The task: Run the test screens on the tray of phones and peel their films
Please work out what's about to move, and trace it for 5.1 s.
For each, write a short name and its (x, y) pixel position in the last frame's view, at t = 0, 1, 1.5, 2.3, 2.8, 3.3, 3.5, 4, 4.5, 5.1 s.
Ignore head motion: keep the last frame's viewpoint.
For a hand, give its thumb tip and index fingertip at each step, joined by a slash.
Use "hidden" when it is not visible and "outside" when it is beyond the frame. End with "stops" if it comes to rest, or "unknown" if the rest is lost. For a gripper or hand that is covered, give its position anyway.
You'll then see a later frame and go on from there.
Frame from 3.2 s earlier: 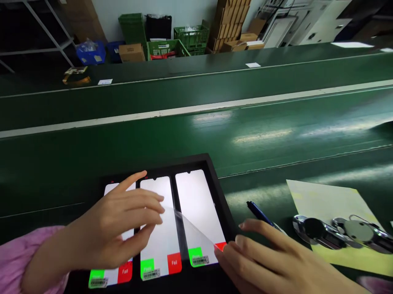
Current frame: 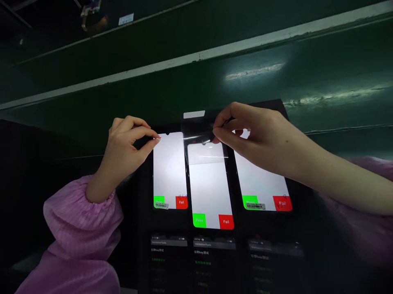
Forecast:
clear screen film with barcode label: (203, 139) (207, 147) (203, 131) (208, 169) stops
clear screen film with barcode label: (170, 171) (170, 171) (170, 171) (166, 174) (157, 101) (164, 121) (158, 164) (165, 173) stops
black smartphone: (210, 185) (210, 180) (210, 166) (208, 169) stops
left hand: (157, 138)/(158, 139) (112, 207)/(125, 209) (103, 225)/(116, 232) (147, 134)/(155, 136) (125, 132)/(144, 129) (138, 135)/(152, 134) (121, 158)/(136, 147) (145, 224)/(153, 203) (156, 186)/(159, 167) (151, 174)/(150, 154)
right hand: (214, 129)/(215, 131) (219, 136)/(221, 138) (217, 118)/(213, 122) (178, 184)/(185, 194) (172, 100)/(178, 101) (167, 131)/(179, 128) (171, 172)/(164, 162) (257, 223)/(250, 208) (311, 185)/(268, 168) (213, 171)/(211, 161)

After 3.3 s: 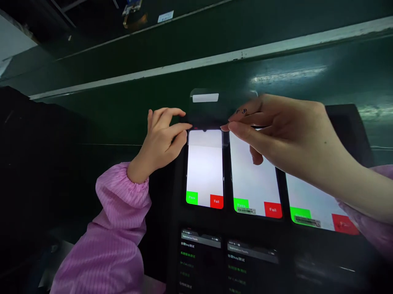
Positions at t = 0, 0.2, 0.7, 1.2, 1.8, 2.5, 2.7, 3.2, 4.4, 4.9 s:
clear screen film with barcode label: (212, 117) (197, 161) (203, 171) stops
left hand: (179, 129)/(190, 130) (164, 149)/(179, 141) (176, 218)/(189, 199) (194, 183)/(198, 163) (188, 170)/(188, 150) outside/(184, 280) (169, 293)/(177, 275) (181, 191)/(188, 170) outside (185, 291)/(192, 265)
right hand: (224, 127)/(233, 125) (220, 170)/(209, 159) (320, 243)/(309, 224) outside/(336, 183) (279, 175)/(261, 165) outside outside (249, 215)/(245, 187) unknown

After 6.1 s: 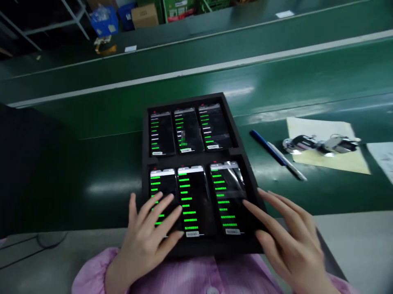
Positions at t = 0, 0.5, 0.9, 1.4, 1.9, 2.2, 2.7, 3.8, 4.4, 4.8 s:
left hand: (173, 223)/(177, 209) (155, 208)/(154, 191) (157, 230)/(154, 208) (165, 254)/(163, 218) (165, 252)/(163, 218) (164, 251)/(162, 218) (162, 246)/(162, 219) (172, 234)/(166, 204) (163, 227)/(150, 197) (161, 212)/(150, 185)
right hand: (253, 221)/(244, 199) (251, 228)/(241, 214) unknown

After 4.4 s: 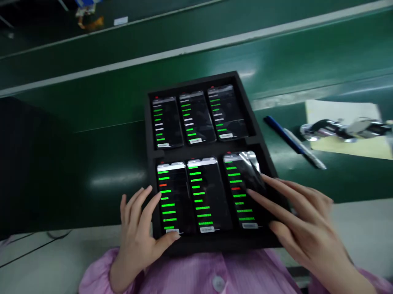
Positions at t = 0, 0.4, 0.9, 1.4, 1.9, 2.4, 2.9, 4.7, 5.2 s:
left hand: (174, 226)/(158, 194) (172, 211)/(156, 182) (176, 225)/(163, 197) (180, 247)/(175, 212) (176, 245)/(173, 215) (174, 241)/(173, 215) (175, 240)/(174, 214) (145, 137)/(156, 130) (151, 143)/(157, 132)
right hand: (266, 214)/(251, 190) (271, 227)/(260, 210) (267, 226)/(258, 209) (264, 223)/(257, 207) (266, 222)/(254, 209) (268, 223)/(254, 209) (273, 213)/(261, 195) unknown

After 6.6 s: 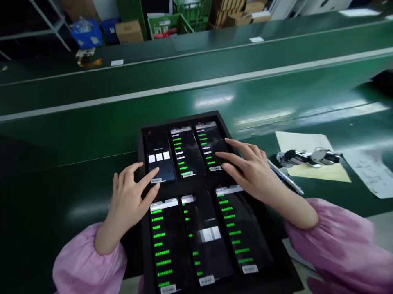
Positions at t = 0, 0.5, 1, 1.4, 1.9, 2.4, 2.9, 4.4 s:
left hand: (154, 183)/(157, 170) (154, 184)/(157, 170) (158, 176)/(159, 166) (159, 167)/(158, 153) (177, 162)/(183, 155) (175, 170)/(183, 161) (177, 175)/(186, 165) unknown
right hand: (224, 167)/(216, 158) (221, 141)/(212, 143) (227, 158)/(215, 156) (234, 162)/(223, 159) (232, 163)/(224, 159) (232, 163)/(223, 159) (231, 162)/(223, 158) outside/(211, 257)

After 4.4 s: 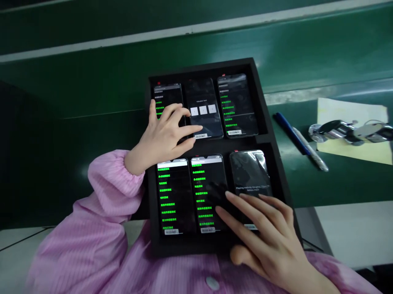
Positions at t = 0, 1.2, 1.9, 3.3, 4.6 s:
right hand: (230, 253)/(218, 212) (192, 246)/(187, 209) (261, 121)/(242, 117) (246, 134)/(232, 112) (229, 69)/(240, 70)

